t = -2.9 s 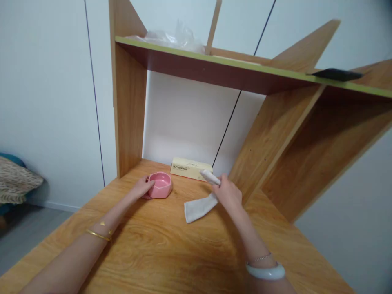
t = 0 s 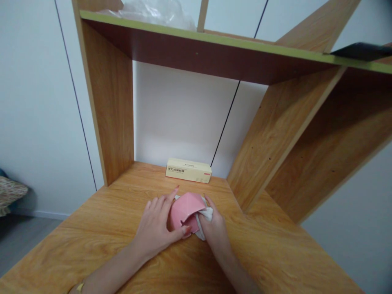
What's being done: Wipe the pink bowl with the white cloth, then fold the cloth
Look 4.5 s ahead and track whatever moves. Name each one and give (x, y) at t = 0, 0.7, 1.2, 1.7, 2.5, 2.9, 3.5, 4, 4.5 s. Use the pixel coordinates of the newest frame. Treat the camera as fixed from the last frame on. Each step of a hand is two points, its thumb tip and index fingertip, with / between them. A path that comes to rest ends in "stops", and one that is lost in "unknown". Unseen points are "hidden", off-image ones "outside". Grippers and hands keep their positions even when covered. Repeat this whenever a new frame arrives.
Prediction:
pink bowl: (186, 212) (187, 221) (188, 221) (190, 207) (187, 218) (189, 220) (189, 213) (187, 221) (196, 205)
white cloth: (204, 219) (206, 207) (205, 209) (204, 220) (205, 211) (208, 211) (206, 217) (205, 214) (206, 226)
left hand: (189, 229)/(180, 191) (186, 237)/(182, 204) (192, 234)/(185, 204) (191, 233)/(175, 192) (183, 231)/(183, 199) (187, 233)/(186, 198) (187, 235)/(182, 202) (184, 232)/(182, 202) (194, 237)/(182, 198)
right hand: (200, 211)/(203, 196) (199, 212)/(211, 189) (200, 213)/(208, 189) (203, 209)/(208, 194) (197, 214)/(207, 192) (202, 215)/(207, 189) (201, 208)/(217, 187) (197, 214)/(203, 193) (202, 206)/(204, 196)

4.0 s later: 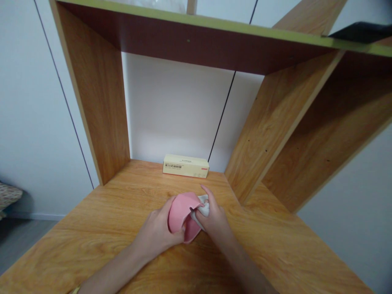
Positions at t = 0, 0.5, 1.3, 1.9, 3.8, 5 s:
pink bowl: (184, 216) (191, 199) (186, 214) (184, 201) (197, 222) (217, 200)
white cloth: (202, 208) (203, 220) (206, 210) (199, 220) (160, 208) (173, 215)
left hand: (182, 227)/(178, 197) (191, 231)/(179, 194) (184, 236)/(181, 201) (189, 225)/(177, 196) (191, 223)/(191, 222) (165, 194)/(170, 198)
right hand: (195, 208)/(200, 187) (199, 200)/(201, 190) (198, 208)/(206, 184) (195, 204)/(199, 190) (211, 187)/(201, 193) (226, 198)/(223, 196)

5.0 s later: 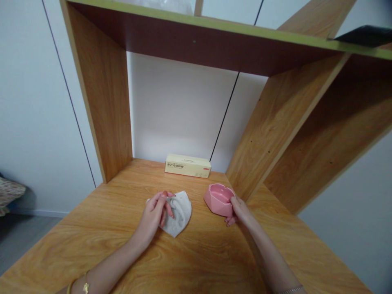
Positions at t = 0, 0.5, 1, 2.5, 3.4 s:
white cloth: (176, 213) (177, 213) (176, 209) (208, 218) (180, 235)
left hand: (169, 192)/(173, 197) (165, 192)/(163, 187) (163, 191)/(162, 185) (182, 237)/(186, 196) (141, 229)/(156, 210)
right hand: (228, 199)/(225, 196) (216, 193)/(214, 189) (186, 195)/(186, 194) (248, 213)/(248, 210) (220, 238)/(216, 232)

